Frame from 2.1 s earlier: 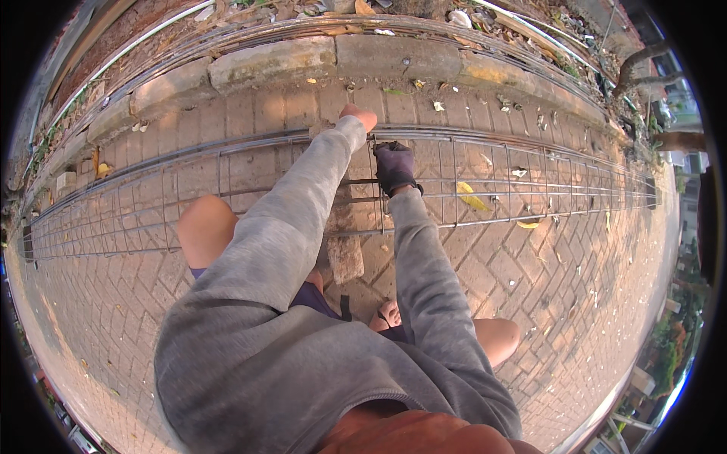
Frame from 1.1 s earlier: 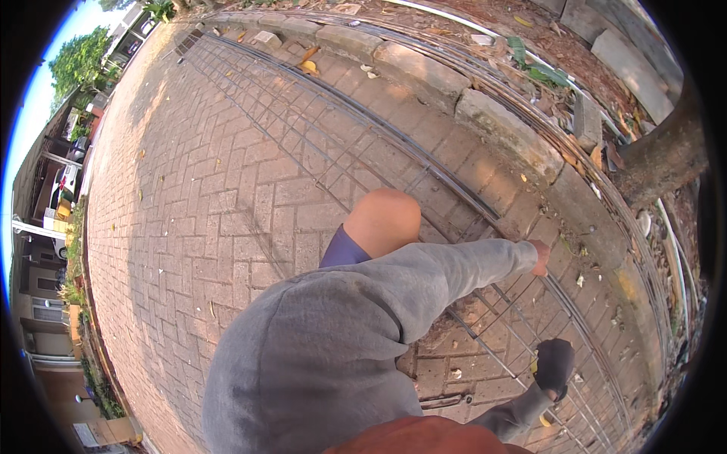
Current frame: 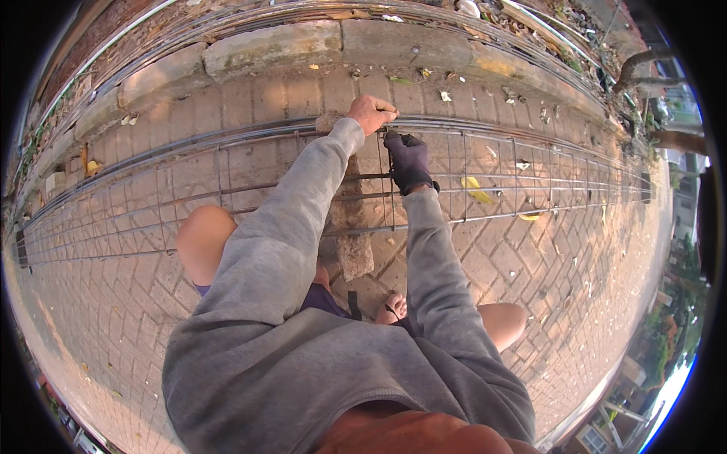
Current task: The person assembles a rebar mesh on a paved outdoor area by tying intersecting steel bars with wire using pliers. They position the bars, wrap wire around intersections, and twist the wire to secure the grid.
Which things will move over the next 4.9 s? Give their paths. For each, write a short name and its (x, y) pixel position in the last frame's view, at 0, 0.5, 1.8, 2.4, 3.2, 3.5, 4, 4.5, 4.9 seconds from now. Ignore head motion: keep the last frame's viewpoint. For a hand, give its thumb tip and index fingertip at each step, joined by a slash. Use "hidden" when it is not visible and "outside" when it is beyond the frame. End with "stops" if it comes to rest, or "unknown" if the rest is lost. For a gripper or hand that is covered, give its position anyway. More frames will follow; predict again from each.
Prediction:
short piece of tie wire: (387, 125) (389, 126) (382, 146) (381, 141) (384, 131) (384, 128) (385, 128) (385, 125) (384, 131)
left hand: (394, 117)/(394, 111) (391, 119)/(389, 117) (381, 150)/(387, 140) (370, 154)/(369, 150) (377, 131)/(380, 134) (374, 129)/(385, 125) (371, 124)/(379, 125) (371, 114)/(379, 115) (356, 101)/(352, 100)

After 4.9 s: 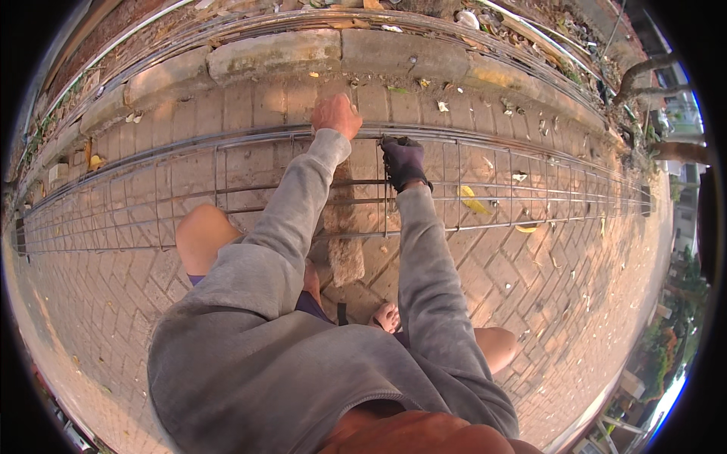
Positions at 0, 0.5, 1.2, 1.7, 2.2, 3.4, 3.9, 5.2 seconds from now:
long steel pincer pliers: (445, 278) (445, 278) (445, 278) (445, 278) (445, 278) (424, 307) (454, 294) (462, 137)
short piece of tie wire: (379, 138) (381, 137) (385, 128) (389, 131) (377, 118) (392, 125) stops
left hand: (353, 109)/(349, 108) (378, 135)/(371, 138) (381, 134)/(379, 132) (385, 144)/(378, 132) (384, 140)/(380, 137) (355, 147)/(366, 134) (356, 139)/(370, 136) (362, 148)/(382, 139)
right hand: (383, 140)/(385, 144) (379, 140)/(381, 148) (390, 136)/(391, 137) (401, 133)/(404, 131) (378, 102)/(374, 93) (425, 290)/(438, 293) (474, 270)/(470, 273) (483, 198)/(471, 185)

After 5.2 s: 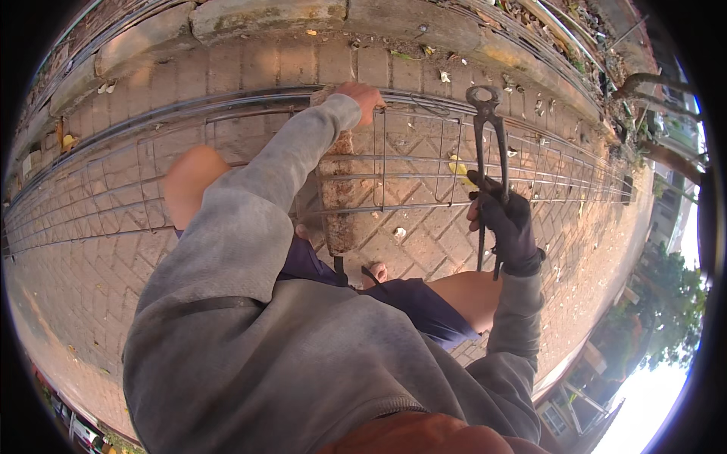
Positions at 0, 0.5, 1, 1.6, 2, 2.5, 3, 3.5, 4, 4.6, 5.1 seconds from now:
long steel pincer pliers: (491, 165) (454, 86) (434, 85) (425, 89) (420, 94) (402, 95) (418, 106) (424, 104) (416, 94) (428, 106) (432, 112)
left hand: (360, 115)/(382, 106) (357, 115)/(373, 107) (358, 114)/(361, 109) (360, 114)/(363, 110) (362, 115)/(367, 111) (373, 114)/(374, 107) (370, 114)/(372, 108) (369, 113)/(373, 105) (370, 111)/(375, 103) stops
right hand: (486, 197)/(475, 178) (473, 87)/(450, 66) (455, 66)/(433, 57) (451, 88)/(471, 88) (461, 94)/(466, 87) (468, 82)/(459, 61) (478, 105)/(499, 113) (488, 103)/(479, 84) (487, 74)/(487, 63) (484, 122)/(499, 111) (493, 122)/(505, 111)

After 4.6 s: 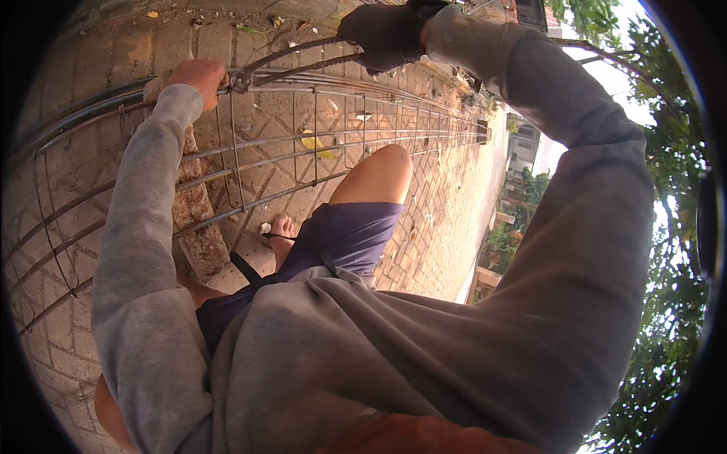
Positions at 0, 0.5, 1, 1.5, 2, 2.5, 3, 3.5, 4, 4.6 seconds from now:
long steel pincer pliers: (301, 61) (302, 70) (307, 70) (302, 87) (307, 65) (295, 115) (298, 108) (310, 95) (328, 80) (431, 244)
long rebar cage: (227, 153) (227, 149) (221, 150) (216, 150) (368, 74) stops
short piece of tie wire: hidden hidden (257, 73) (238, 83) (246, 82) (250, 62) hidden hidden hidden hidden
left hand: (203, 96)/(207, 86) (204, 94)/(212, 82) (206, 95)/(210, 84) (203, 97)/(219, 84) (215, 101)/(234, 53) (249, 74)/(245, 73) unknown
right hand: (354, 82)/(370, 70) (365, 81)/(377, 69) (363, 76)/(374, 63) (365, 120)/(379, 120) (367, 72)/(374, 71) (351, 139)/(353, 145) (344, 162)/(313, 137) (331, 129)/(315, 110) (353, 120)/(338, 106) (419, 286)/(408, 273)

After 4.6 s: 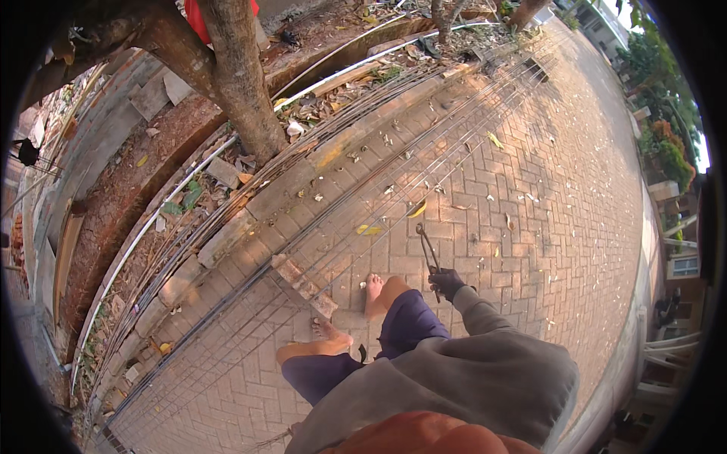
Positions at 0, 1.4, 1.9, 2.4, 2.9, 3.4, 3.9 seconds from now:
long steel pincer pliers: (429, 255) hidden hidden (575, 243) (594, 199) (603, 167) (608, 145)
bundle of thin tie wires: (273, 438) (422, 246) (511, 168) (519, 162) (541, 142) (560, 107) (569, 133)
left hand: (305, 406)/(290, 410) (426, 255)/(417, 253) (510, 184)/(501, 176) (519, 179)/(513, 177) (540, 156)/(537, 156) (561, 114)/(554, 112) (565, 140)/(562, 142)
right hand: (427, 285)/(424, 280) (513, 374)/(512, 374) (554, 301)/(553, 301) (575, 252)/(573, 253) (592, 212)/(590, 216) (596, 182)/(594, 184) (608, 150)/(606, 149)

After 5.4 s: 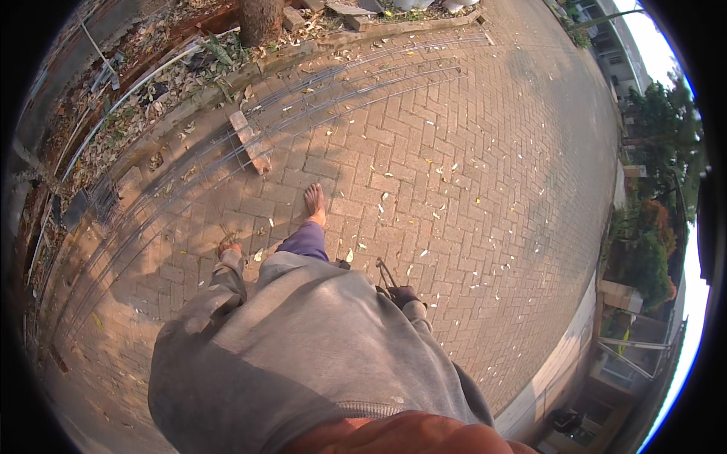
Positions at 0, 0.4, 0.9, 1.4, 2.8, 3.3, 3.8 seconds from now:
long steel pincer pliers: (387, 278) (433, 208) (411, 136) (374, 130) stops
long rebar cage: (182, 182) (182, 182) (182, 182) (182, 182) (280, 126) (260, 137) (258, 138)
bundle of thin tie wires: (227, 238) (251, 208) (274, 267) (282, 239) hidden (301, 211) (301, 211)
left hand: (239, 245)/(237, 247) (258, 201)/(258, 205) (312, 248)/(312, 256) (334, 203)/(334, 206) (266, 159)/(263, 160) (273, 144)/(275, 142) (275, 141)/(278, 144)
right hand: (388, 301)/(385, 290) (433, 219)/(437, 228) (420, 143)/(424, 143) (394, 134)/(388, 125) (368, 112)/(363, 110) (277, 106)/(275, 102) (268, 109)/(268, 106)

